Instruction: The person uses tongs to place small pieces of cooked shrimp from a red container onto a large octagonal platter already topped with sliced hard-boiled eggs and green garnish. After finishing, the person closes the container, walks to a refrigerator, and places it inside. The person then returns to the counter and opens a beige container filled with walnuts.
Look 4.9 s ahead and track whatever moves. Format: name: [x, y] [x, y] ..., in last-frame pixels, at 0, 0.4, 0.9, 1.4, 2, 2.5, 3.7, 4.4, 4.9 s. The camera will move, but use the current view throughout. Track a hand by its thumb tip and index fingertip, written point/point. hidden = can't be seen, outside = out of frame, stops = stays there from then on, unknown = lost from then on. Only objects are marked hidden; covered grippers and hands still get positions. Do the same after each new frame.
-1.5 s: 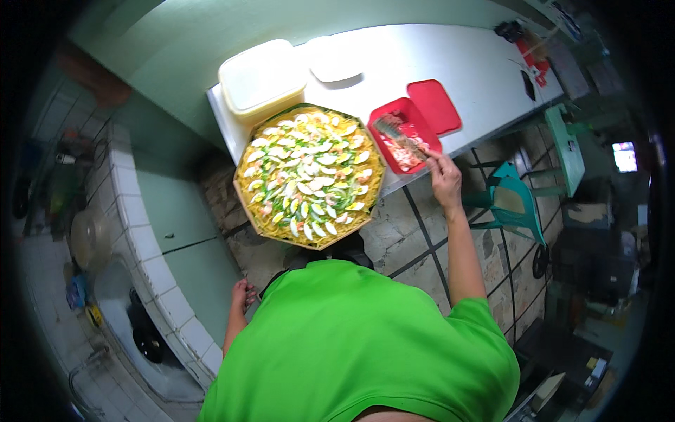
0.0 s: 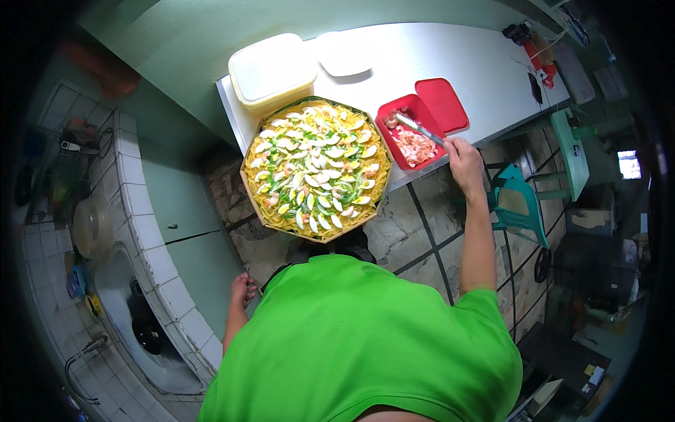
metal tongs with green grips: [421, 130] [410, 171] [396, 163] [429, 130] [421, 132] [331, 116] [402, 104] [422, 122] [408, 123]
small pink shrimp piece: [393, 115] [372, 168] stops
right hand: [447, 142]/[446, 140] [437, 183]/[436, 181] [421, 174]/[421, 170] [453, 141]/[452, 144] [443, 138]/[444, 138] [356, 121]/[358, 121] [426, 116]/[424, 115] [436, 129]/[438, 135] [430, 134]/[429, 135]

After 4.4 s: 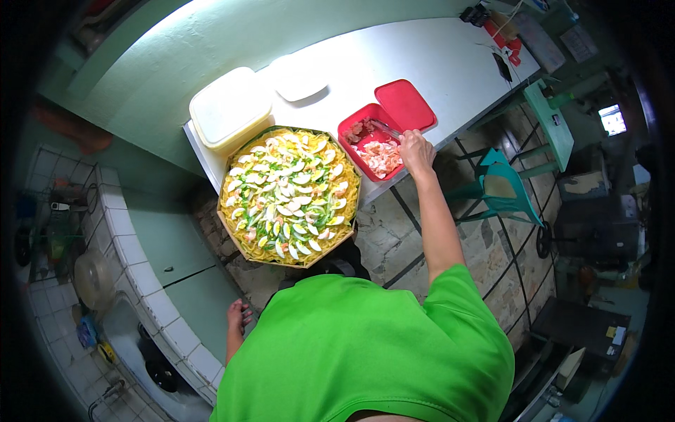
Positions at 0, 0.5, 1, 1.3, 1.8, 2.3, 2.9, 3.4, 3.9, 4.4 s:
metal tongs with green grips: [386, 130] [370, 135] [268, 167] [309, 131] [382, 135] [378, 139] [276, 202] [272, 200] [298, 242] [386, 130]
left hand: [240, 299]/[241, 298] [243, 302]/[244, 301] [249, 310]/[252, 310] [253, 318]/[255, 317] [241, 298]/[242, 297] [248, 309]/[249, 308] [249, 312]/[251, 310] [250, 313]/[252, 312] [248, 310]/[250, 309] [247, 307]/[249, 307]
right hand: [400, 135]/[404, 139] [393, 141]/[393, 142] [288, 160]/[294, 162] [342, 129]/[341, 131] [398, 138]/[402, 143] [405, 147]/[405, 147] [298, 199]/[299, 197] [297, 199]/[299, 195] [325, 238]/[325, 235] [411, 144]/[412, 141]

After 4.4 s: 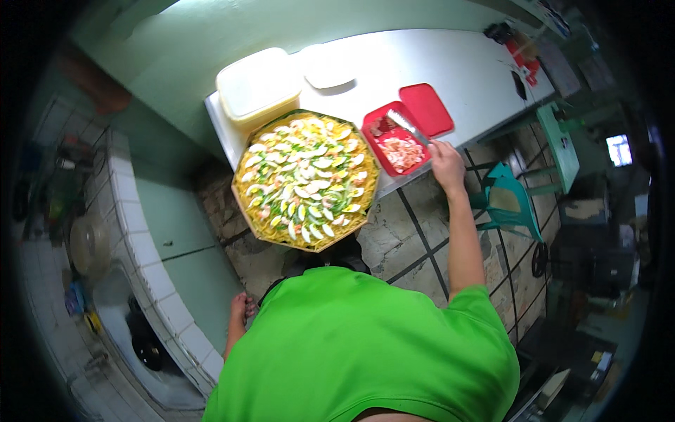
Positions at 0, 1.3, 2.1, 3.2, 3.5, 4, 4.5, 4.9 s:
metal tongs with green grips: [409, 128] [364, 231] [354, 204] [355, 211] [353, 202] [341, 208] [331, 207] [321, 201]
right hand: [432, 144]/[432, 141] [382, 238]/[379, 225] [382, 216]/[381, 207] [385, 219]/[385, 214] [381, 211]/[380, 206] [373, 215]/[369, 207] [359, 214]/[359, 208] [348, 207]/[348, 204]

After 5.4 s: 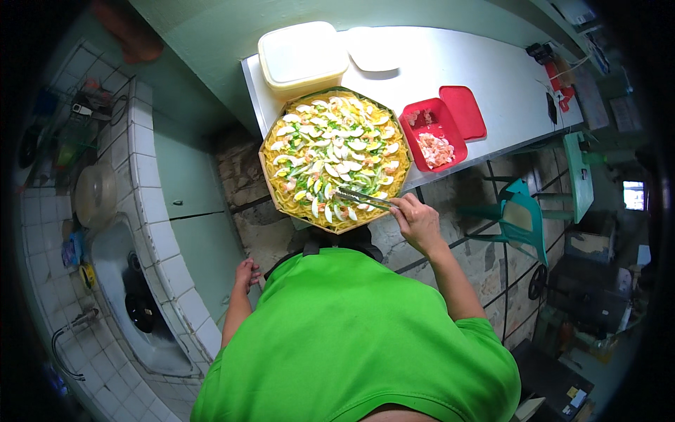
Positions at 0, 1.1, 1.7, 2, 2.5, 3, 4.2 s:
metal tongs with green grips: [366, 198] [362, 193] [445, 156] [449, 145] [455, 137] [399, 187] [397, 189]
small pink shrimp piece: hidden hidden hidden hidden [430, 128] [365, 178] [365, 182]
right hand: [393, 208]/[394, 203] [388, 206]/[389, 201] [461, 167]/[463, 167] [466, 157]/[467, 157] [476, 145]/[477, 143] [428, 197]/[425, 195] [422, 199]/[422, 193]

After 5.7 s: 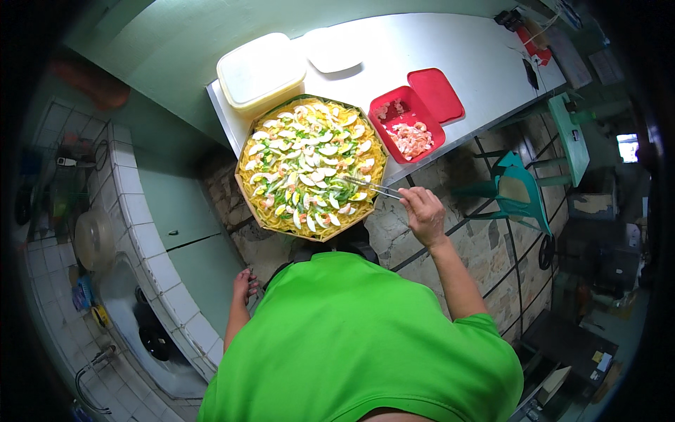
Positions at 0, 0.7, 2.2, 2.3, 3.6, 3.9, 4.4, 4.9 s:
metal tongs with green grips: [376, 188] [380, 186] [376, 182] [374, 182] [436, 129] [442, 135] [445, 140] [376, 193]
right hand: [404, 200]/[403, 190] [407, 198]/[406, 193] [413, 178]/[412, 174] [407, 184]/[406, 179] [458, 134]/[460, 132] [462, 142]/[464, 147] [464, 147]/[464, 150] [401, 202]/[400, 192]

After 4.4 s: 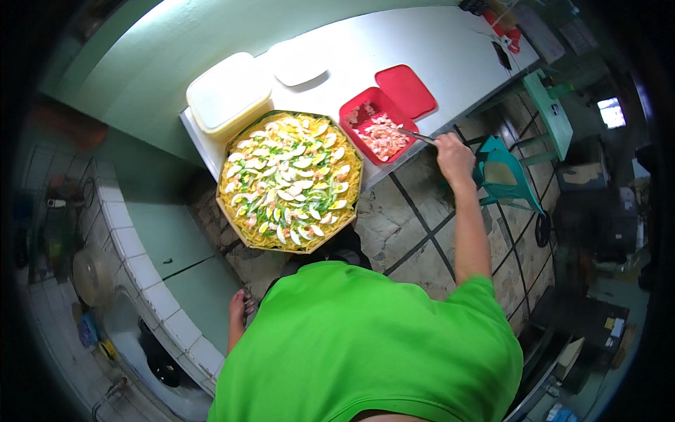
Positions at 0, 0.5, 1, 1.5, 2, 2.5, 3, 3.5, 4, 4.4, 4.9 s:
metal tongs with green grips: [419, 136] [354, 199] [356, 203] [352, 211] [352, 208] [419, 130] [414, 135] [342, 141] [336, 165] [415, 126] [410, 130]
right hand: [438, 140]/[439, 142] [381, 205]/[378, 194] [385, 211]/[383, 200] [379, 219]/[378, 209] [378, 211]/[376, 212] [442, 149]/[442, 146] [435, 134]/[438, 137] [375, 152]/[373, 143] [358, 168]/[354, 159] [435, 127]/[436, 129] [426, 131]/[430, 134]

